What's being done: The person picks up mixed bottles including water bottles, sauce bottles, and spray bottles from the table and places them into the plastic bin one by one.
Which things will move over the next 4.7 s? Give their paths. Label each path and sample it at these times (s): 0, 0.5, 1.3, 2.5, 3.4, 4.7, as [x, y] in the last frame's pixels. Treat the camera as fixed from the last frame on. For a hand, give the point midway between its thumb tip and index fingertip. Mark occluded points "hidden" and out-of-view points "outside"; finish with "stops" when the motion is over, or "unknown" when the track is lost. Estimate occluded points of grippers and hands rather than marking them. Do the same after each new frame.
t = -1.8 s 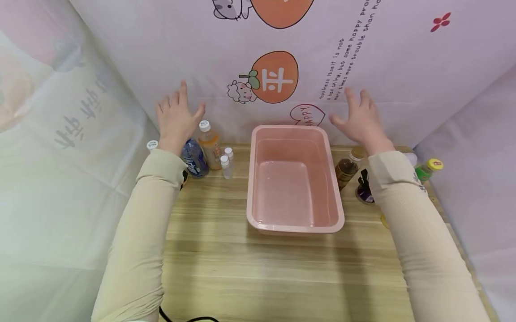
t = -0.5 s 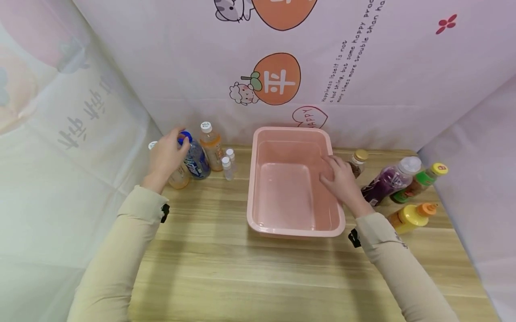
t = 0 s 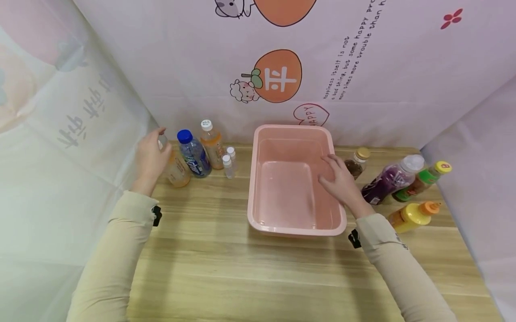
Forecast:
orange-labelled clear bottle with white cap: [174, 170] [174, 170] [172, 166] [174, 165] [161, 159] [209, 143]
left hand: [171, 135] [159, 139] [158, 143] [156, 141] [138, 130] [195, 108]

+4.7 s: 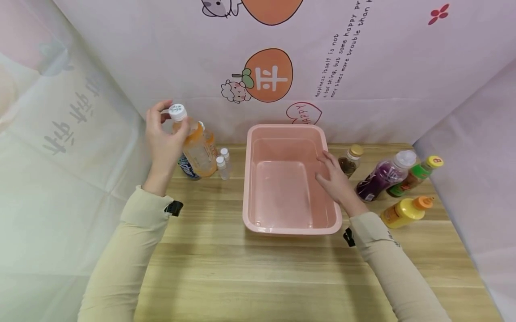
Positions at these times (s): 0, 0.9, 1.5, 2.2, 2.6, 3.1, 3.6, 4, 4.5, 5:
orange-labelled clear bottle with white cap: [195, 145] [237, 127] [253, 123] [268, 125] [265, 136] [264, 146] [264, 152] stops
left hand: [184, 110] [240, 87] [260, 84] [277, 91] [273, 107] [268, 121] [268, 129] stops

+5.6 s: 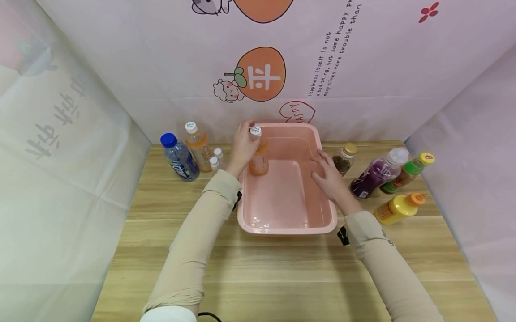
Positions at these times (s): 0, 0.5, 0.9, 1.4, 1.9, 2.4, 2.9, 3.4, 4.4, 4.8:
left hand: [263, 129] [263, 129] [261, 128] [253, 127] [237, 126] [217, 122] [197, 120] [194, 123] [197, 125] [198, 126]

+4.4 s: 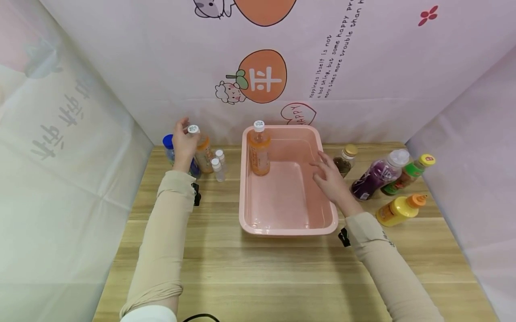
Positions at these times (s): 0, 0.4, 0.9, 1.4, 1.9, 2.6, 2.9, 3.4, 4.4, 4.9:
orange-labelled clear bottle with white cap: [202, 151] [203, 153] [203, 151] [200, 145] [197, 137] [202, 127] [214, 125] [229, 125] [261, 135] [275, 136]
left hand: [199, 126] [200, 128] [200, 126] [196, 117] [192, 105] [195, 91] [209, 86] [230, 86] [270, 92] [285, 97]

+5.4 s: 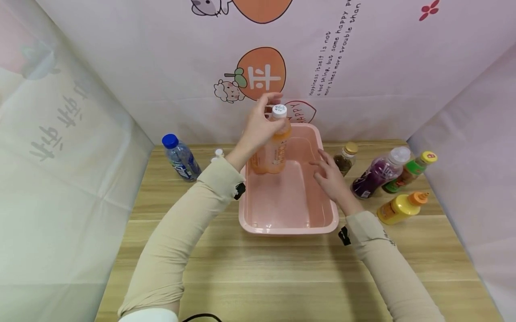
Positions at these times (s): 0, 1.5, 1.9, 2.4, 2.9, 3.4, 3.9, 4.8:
orange-labelled clear bottle with white cap: [277, 143] [279, 153] [280, 152] [279, 153] [280, 153] stops
left hand: [288, 107] [286, 125] stops

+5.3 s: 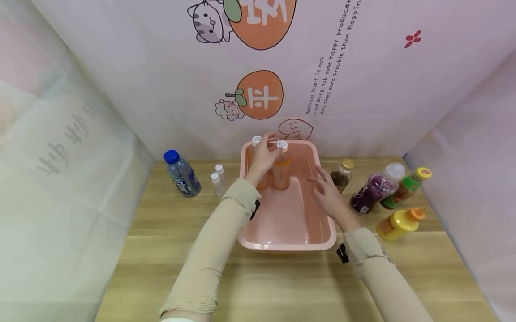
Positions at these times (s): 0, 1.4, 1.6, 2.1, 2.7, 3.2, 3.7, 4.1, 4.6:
left hand: [284, 141] [263, 126] [253, 122] [224, 123] [192, 135] [171, 146] [173, 151] stops

